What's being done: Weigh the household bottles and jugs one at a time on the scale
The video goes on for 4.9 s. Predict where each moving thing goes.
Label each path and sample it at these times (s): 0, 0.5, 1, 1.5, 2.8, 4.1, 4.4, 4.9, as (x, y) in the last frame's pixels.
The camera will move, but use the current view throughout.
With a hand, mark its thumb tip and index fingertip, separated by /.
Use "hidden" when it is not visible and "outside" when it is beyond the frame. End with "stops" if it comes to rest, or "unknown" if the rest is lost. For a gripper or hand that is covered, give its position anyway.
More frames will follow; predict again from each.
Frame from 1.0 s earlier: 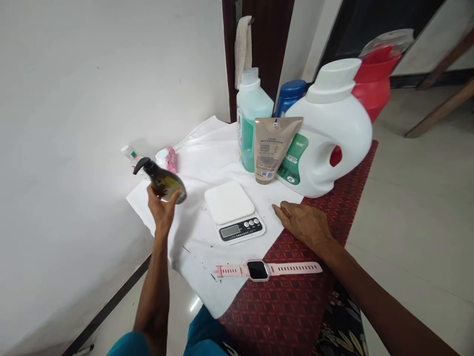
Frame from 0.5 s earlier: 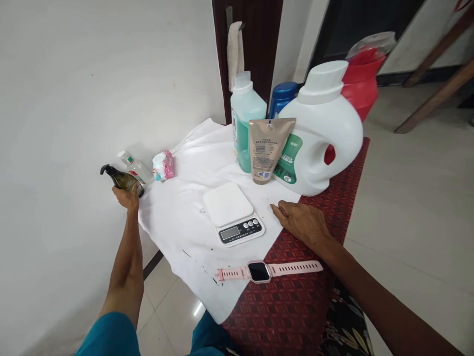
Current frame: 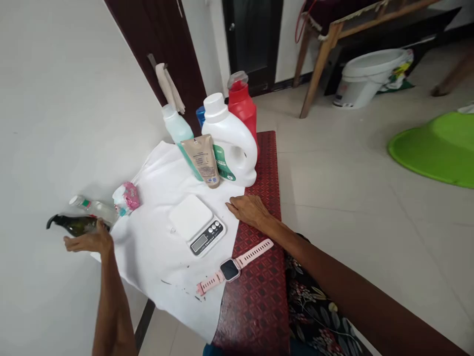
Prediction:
beige squeeze tube: (204, 159) (204, 159) (198, 153) (172, 182) (175, 193) (88, 212) (93, 211) (93, 211)
translucent jug of green liquid: (181, 135) (181, 135) (181, 135) (181, 135) (181, 135) (181, 135) (181, 135) (180, 148)
left hand: (108, 213)/(72, 224) (217, 162)/(192, 152) (213, 158)/(190, 151) (187, 184)/(164, 172) (197, 213)/(174, 202) (121, 208)/(90, 217) (193, 158)/(176, 155) (179, 151)/(175, 152)

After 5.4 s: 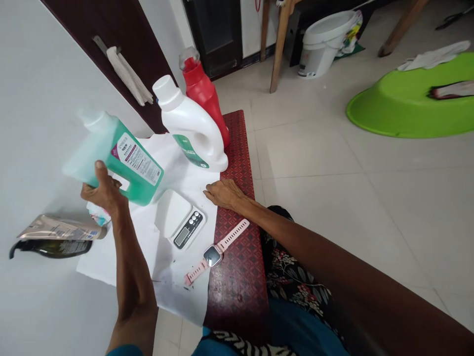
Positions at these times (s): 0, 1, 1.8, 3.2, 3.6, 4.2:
translucent jug of green liquid: (122, 161) (135, 196) (136, 194) hidden (49, 251) (49, 251)

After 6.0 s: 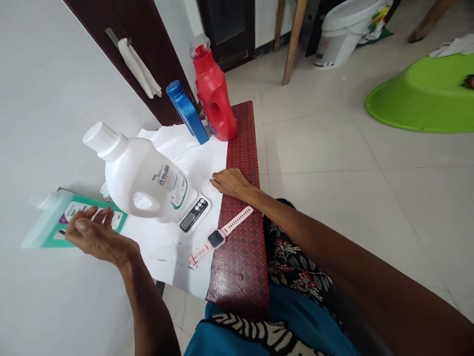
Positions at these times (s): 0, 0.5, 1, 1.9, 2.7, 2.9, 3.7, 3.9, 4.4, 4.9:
white detergent jug: (144, 178) (148, 175) (91, 214) hidden (90, 209) stops
blue bottle: (188, 114) (188, 114) (188, 114) (188, 114) (181, 110) (181, 115) (155, 179) (155, 183) (158, 183) (141, 165)
left hand: (84, 219)/(87, 215) (128, 185)/(136, 201) (74, 221)/(84, 238) unknown

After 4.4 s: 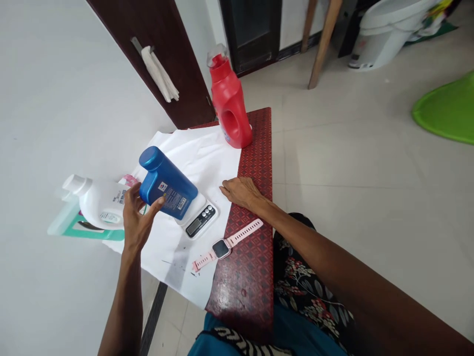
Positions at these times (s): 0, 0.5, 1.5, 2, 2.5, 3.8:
blue bottle: (168, 185) (152, 166) (140, 164) stops
red detergent jug: (230, 103) (230, 103) (230, 103) (224, 102) (189, 118) (162, 183)
left hand: (164, 197)/(144, 184) (151, 172)/(139, 180) (202, 122)/(192, 122) (234, 89)/(233, 112) (174, 109)/(179, 135) (144, 197)/(150, 205)

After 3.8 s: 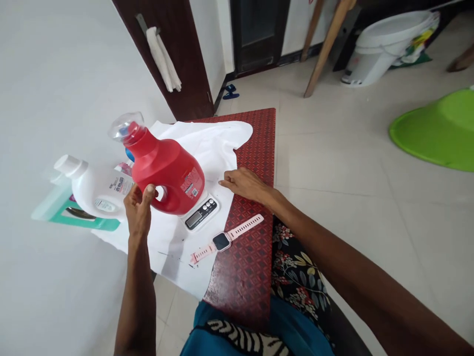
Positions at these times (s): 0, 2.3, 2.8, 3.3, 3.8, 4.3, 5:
white detergent jug: (99, 189) (99, 189) (99, 189) (99, 189) (106, 191) (107, 196) (142, 181)
red detergent jug: (166, 172) hidden (163, 141) stops
right hand: (220, 183)/(227, 190) (220, 150)/(232, 139) (247, 134)/(260, 123) (203, 173)/(212, 158) (203, 171)/(218, 154) (203, 169)/(223, 150) (203, 166)/(222, 149)

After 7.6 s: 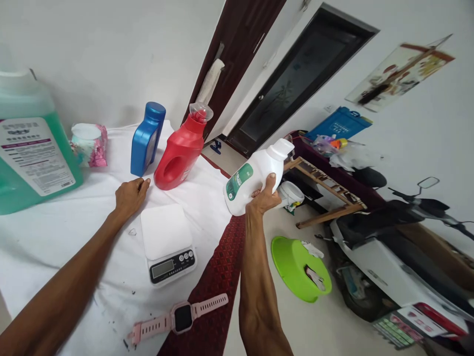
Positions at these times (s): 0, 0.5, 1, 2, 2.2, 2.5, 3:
white detergent jug: (256, 180) (255, 185) (250, 192) stops
red detergent jug: (181, 152) (181, 152) (193, 159) (233, 179) (223, 201) (211, 204) (210, 200)

